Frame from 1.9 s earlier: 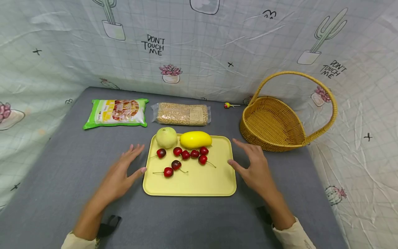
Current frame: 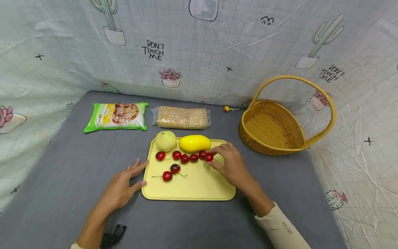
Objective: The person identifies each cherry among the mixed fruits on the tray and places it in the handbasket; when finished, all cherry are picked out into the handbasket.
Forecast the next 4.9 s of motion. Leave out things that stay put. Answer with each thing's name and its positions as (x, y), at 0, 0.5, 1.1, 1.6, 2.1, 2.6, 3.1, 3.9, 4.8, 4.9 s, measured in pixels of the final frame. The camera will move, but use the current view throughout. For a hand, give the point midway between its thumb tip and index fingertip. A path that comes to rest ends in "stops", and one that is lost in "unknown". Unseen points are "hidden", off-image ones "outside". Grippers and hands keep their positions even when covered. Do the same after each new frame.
red cherry: (209, 158) (225, 146) (242, 133) (252, 125) (255, 121) (253, 121) (254, 124) stops
right hand: (206, 159) (223, 148) (241, 134) (251, 126) (253, 122) (252, 121) (252, 124) (256, 120) (240, 126) (236, 131)

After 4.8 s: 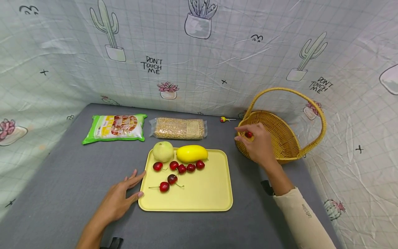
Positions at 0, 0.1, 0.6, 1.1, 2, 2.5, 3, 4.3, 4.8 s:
red cherry: (200, 165) (200, 165) (200, 165) (200, 165) (200, 166) (203, 169) (209, 162) (241, 131) (252, 126)
right hand: (235, 135) (231, 139) (217, 156) (204, 167) (198, 169) (200, 171) (207, 165) (241, 132) (250, 127)

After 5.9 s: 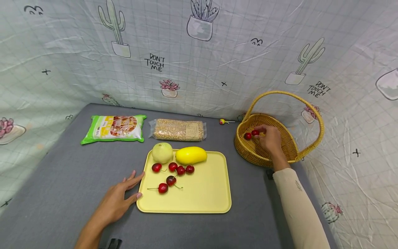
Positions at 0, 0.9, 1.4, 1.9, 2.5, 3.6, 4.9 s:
right hand: (254, 132) (254, 132) (260, 123) (251, 123) (228, 132) (180, 163) (163, 171)

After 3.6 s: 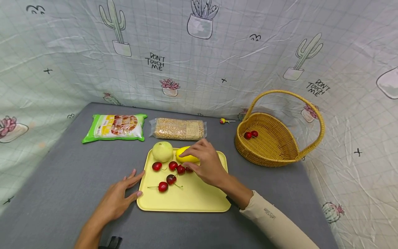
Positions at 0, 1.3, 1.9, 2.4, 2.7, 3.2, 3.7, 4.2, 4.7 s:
red cherry: (157, 166) (157, 166) (161, 167) (167, 163) (174, 157) (189, 145) (206, 135) (226, 129) (245, 129)
right hand: (179, 161) (163, 169) (164, 167) (172, 166) (179, 161) (195, 150) (213, 140) (233, 134) (251, 133)

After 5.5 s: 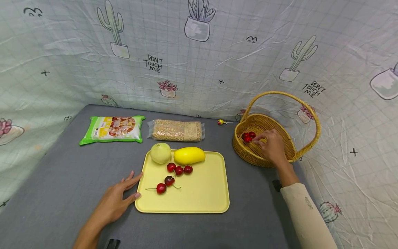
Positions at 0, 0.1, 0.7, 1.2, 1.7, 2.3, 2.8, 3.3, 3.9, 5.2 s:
dark red cherry: (169, 181) (169, 181) (169, 181) (169, 181) (169, 181) (169, 181) (169, 181) (169, 181) (169, 181) (178, 189)
right hand: (253, 141) (252, 141) (255, 142) (256, 137) (248, 136) (224, 150) (203, 171) (187, 186) (179, 191) (188, 182)

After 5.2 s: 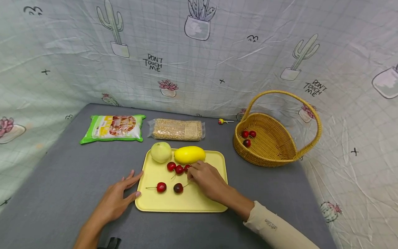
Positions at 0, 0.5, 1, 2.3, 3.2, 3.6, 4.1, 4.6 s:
dark red cherry: (178, 188) (177, 188) (184, 177) (228, 142) (252, 136) (254, 139) (254, 142) (254, 142)
right hand: (188, 181) (188, 187) (196, 174) (241, 145) (264, 138) (265, 140) (264, 141) (255, 136)

